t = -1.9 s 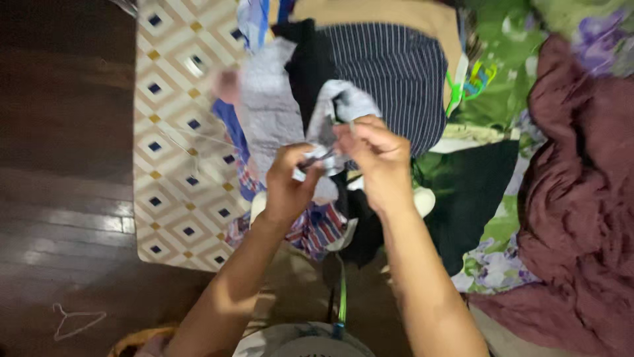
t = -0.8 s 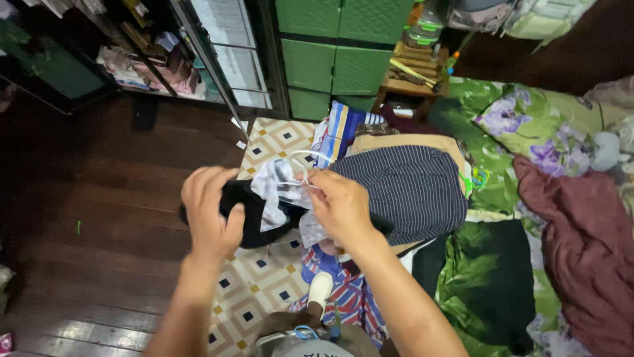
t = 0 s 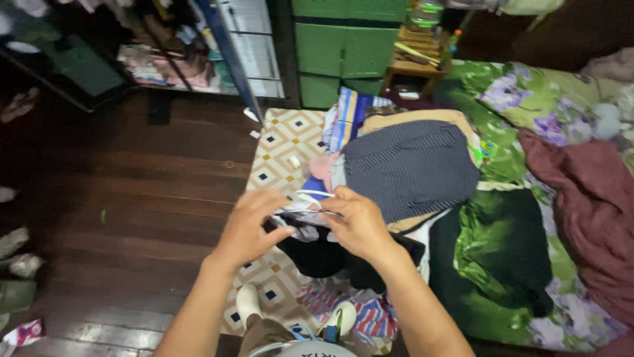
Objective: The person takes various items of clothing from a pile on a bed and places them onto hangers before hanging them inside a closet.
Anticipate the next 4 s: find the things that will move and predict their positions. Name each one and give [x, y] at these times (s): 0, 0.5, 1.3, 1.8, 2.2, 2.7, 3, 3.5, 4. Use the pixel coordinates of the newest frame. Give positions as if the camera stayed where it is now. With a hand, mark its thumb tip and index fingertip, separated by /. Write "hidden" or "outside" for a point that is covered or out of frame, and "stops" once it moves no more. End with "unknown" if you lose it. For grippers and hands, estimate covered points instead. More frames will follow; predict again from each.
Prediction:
black top with pale floral collar on a white hanger: [312, 238] [216, 241] [225, 221] [219, 231] [200, 238] [158, 222] [134, 208] [165, 202] [112, 181]
left hand: [282, 217]/[278, 201] [185, 222]/[193, 217] [177, 211]/[185, 205] [198, 211]/[195, 208] [182, 224]/[173, 212] [117, 214]/[114, 213] [98, 200]/[85, 184] [97, 194]/[98, 192] [37, 169]/[37, 169]
right hand: [321, 219]/[316, 207] [263, 214]/[242, 200] [285, 183]/[275, 179] [251, 215]/[243, 198] [219, 214]/[214, 208] [177, 208]/[191, 208] [173, 190]/[189, 190] [217, 160]/[200, 147] [162, 155]/[150, 139]

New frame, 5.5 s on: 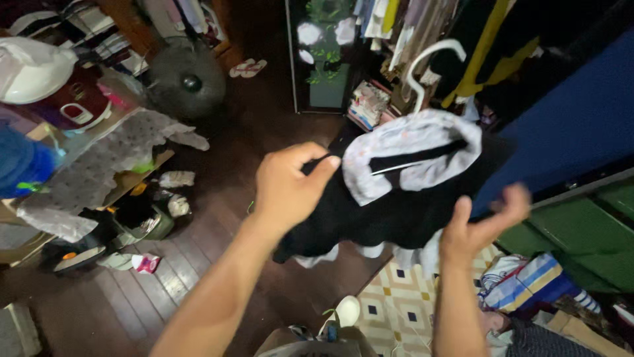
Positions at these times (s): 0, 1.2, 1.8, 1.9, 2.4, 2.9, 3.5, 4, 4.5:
black top with pale floral collar on a white hanger: [391, 198] [375, 62] [373, 62] [389, 63] [388, 98] [378, 101] [330, 113] [310, 93] [315, 99]
left hand: [336, 159]/[328, 156] [325, 47]/[323, 53] [333, 49]/[331, 62] [341, 52]/[339, 63] [341, 55]/[338, 62] [334, 50]/[329, 56] [287, 43]/[283, 43] [271, 43]/[268, 42] [255, 62]/[258, 59]
right hand: [454, 196]/[485, 186] [383, 103]/[410, 92] [391, 93]/[423, 87] [341, 105]/[365, 98] [325, 137]/[321, 134] [326, 138]/[327, 122] [400, 125]/[397, 121] [368, 106]/[375, 90] [398, 91]/[401, 86]

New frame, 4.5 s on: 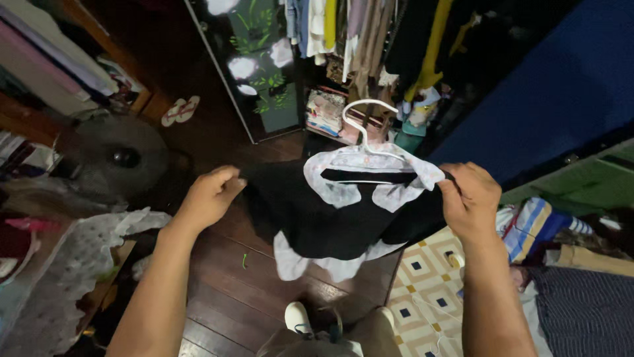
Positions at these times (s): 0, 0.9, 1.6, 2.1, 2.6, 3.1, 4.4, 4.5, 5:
black top with pale floral collar on a white hanger: [342, 210] [429, 154] [467, 43] outside outside outside outside outside [466, 9]
left hand: [244, 182]/[244, 175] [369, 104]/[365, 100] [422, 24]/[420, 29] outside outside outside outside outside outside
right hand: [439, 179]/[440, 173] [500, 137]/[502, 129] [459, 96]/[488, 73] [440, 88]/[466, 66] [541, 17]/outside outside outside outside outside

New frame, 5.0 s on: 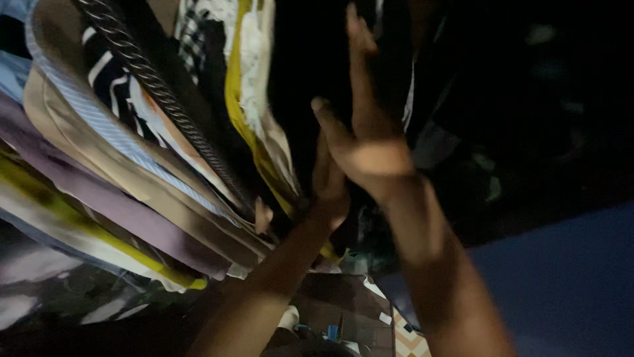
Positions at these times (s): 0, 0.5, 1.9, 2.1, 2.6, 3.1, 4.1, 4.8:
left hand: [343, 171]/[343, 138] [333, 242]/[309, 200] outside outside outside outside outside outside
right hand: [320, 113]/[356, 35] [353, 238]/[372, 198] outside outside outside outside outside outside

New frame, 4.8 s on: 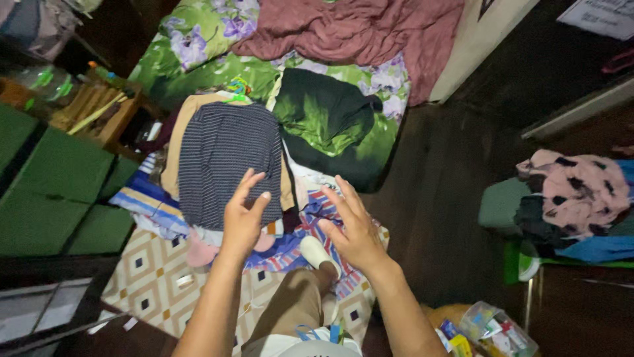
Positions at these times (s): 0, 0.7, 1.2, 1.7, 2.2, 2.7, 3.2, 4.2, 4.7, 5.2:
navy striped cardigan on a green hanger: [230, 164] [230, 164] [230, 164] [230, 164] [230, 164] [191, 168] [227, 173] [313, 161] [362, 175] [410, 202]
left hand: [268, 196]/[265, 175] [291, 129]/[285, 115] [287, 103]/[279, 95] [272, 98]/[265, 95] [249, 89]/[237, 87] [237, 93]/[227, 94] [241, 134]/[233, 129] [288, 184]/[282, 188] [385, 173]/[375, 179] [463, 208]/[454, 212]
right hand: [321, 222]/[325, 189] [315, 128]/[309, 99] [291, 89]/[281, 67] [275, 55]/[263, 38] [263, 42]/[251, 28] [259, 51]/[245, 38] [264, 83]/[245, 72] [325, 79]/[318, 75] [413, 81]/[405, 81] [457, 120]/[453, 114]

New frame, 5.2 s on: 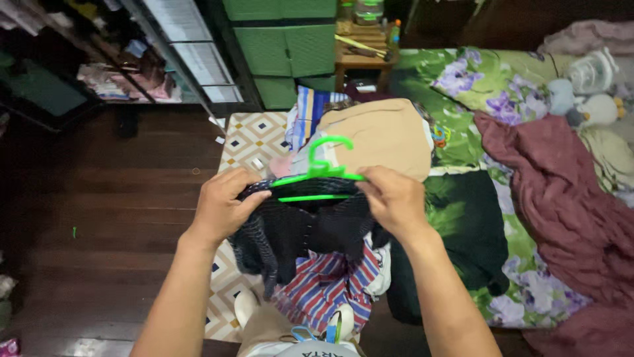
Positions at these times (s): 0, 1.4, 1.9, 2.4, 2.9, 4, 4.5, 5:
navy striped cardigan on a green hanger: [309, 223] [260, 154] [277, 134] [210, 180] [174, 211] [141, 131] [106, 119] [14, 101]
left hand: [266, 193]/[259, 184] [155, 182]/[161, 181] [160, 163]/[169, 174] [96, 180]/[99, 181] [76, 226]/[76, 218] [12, 124]/[3, 108] outside outside
right hand: [358, 185]/[360, 174] [235, 189]/[244, 178] [176, 242]/[190, 201] [193, 166]/[191, 142] [135, 154]/[145, 150] [81, 57]/[90, 51] [131, 70]/[139, 68] [49, 84]/[78, 52]

